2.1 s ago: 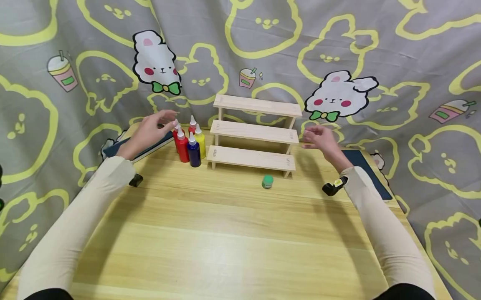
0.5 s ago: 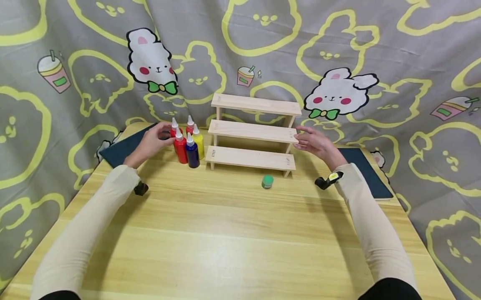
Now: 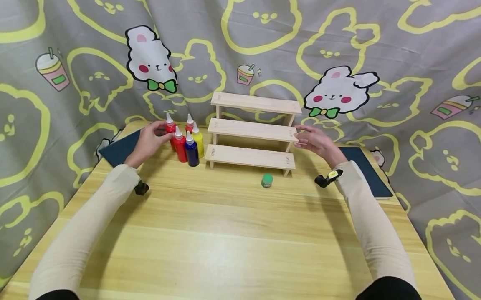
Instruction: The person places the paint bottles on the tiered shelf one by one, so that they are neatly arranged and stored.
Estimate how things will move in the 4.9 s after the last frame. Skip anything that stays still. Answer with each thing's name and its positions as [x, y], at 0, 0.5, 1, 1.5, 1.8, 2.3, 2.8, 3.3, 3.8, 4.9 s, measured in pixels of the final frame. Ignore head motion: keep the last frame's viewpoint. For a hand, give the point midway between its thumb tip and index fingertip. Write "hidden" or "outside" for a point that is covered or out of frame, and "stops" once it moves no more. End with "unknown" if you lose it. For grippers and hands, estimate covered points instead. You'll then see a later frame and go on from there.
red paint bottle: [171, 131] [167, 111] [183, 88] [212, 84] [222, 85] [230, 84] [233, 85] [240, 86] [255, 87] [270, 87]
left hand: [170, 128] [163, 100] [180, 78] [212, 72] [222, 73] [231, 72] [232, 80] [240, 85] [254, 88] [262, 94]

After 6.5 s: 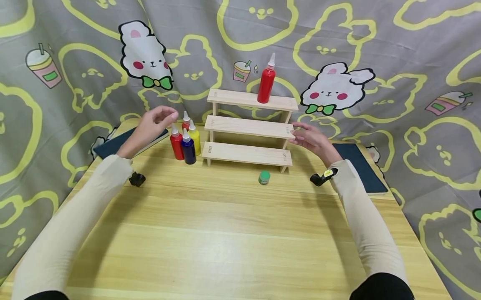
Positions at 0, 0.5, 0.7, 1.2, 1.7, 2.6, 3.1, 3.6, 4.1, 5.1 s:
red paint bottle: [177, 145] [178, 145] [178, 145] [170, 131] [177, 106] [222, 90] [231, 89] [241, 85] [246, 83] [250, 81]
left hand: [176, 114] [177, 137] [177, 139] [168, 124] [174, 97] [224, 79] [233, 77] [243, 73] [247, 75] [248, 78]

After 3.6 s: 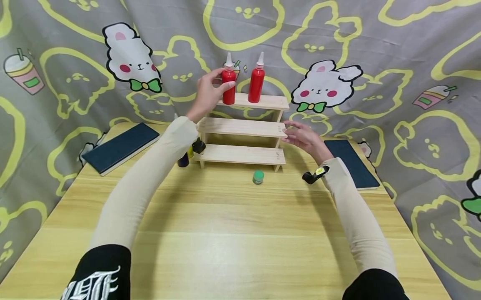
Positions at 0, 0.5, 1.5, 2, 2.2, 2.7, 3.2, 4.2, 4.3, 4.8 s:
red paint bottle: [229, 85] [235, 83] [239, 81] stops
dark blue paint bottle: [183, 160] [183, 160] [183, 160] [183, 160] [183, 160] [183, 160] [183, 160] [175, 153] [175, 154] [179, 157]
left hand: [232, 74] [236, 75] [238, 78] [237, 81] [231, 81] [192, 86] [174, 110] [177, 146] [176, 147] [180, 151]

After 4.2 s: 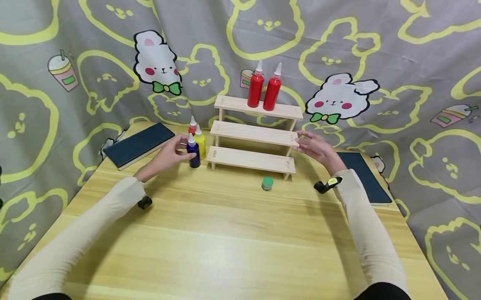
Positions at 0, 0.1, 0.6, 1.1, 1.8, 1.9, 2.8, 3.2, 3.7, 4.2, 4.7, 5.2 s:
dark blue paint bottle: [193, 153] [193, 154] [196, 157] [206, 135] [227, 104] [228, 101] [237, 88] stops
left hand: [192, 147] [192, 148] [195, 152] [204, 131] [225, 97] [226, 94] [236, 80] [238, 79] [232, 81] [214, 88] [200, 118] [198, 137]

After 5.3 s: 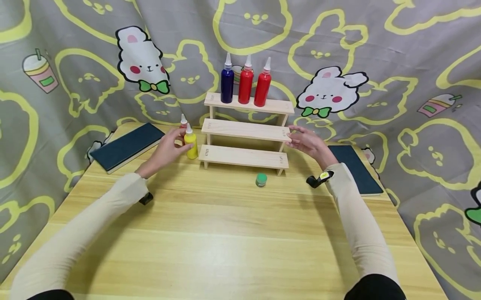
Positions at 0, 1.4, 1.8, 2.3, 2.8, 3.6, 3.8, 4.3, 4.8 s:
yellow paint bottle: [191, 145] [191, 137] [202, 123] [230, 117] [249, 118] [258, 117] stops
left hand: [190, 138] [189, 129] [201, 115] [231, 108] [251, 108] [261, 109] [263, 109] [263, 109] [251, 103]

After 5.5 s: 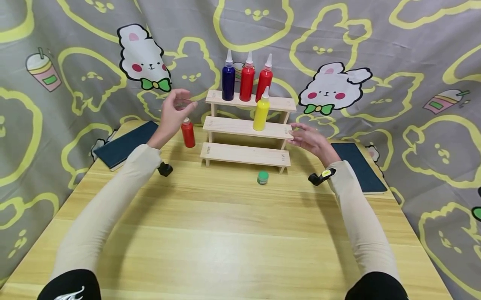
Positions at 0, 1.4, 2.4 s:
orange-red paint bottle: [188, 133] [185, 132] [211, 109]
left hand: [193, 97] [185, 124] [212, 99]

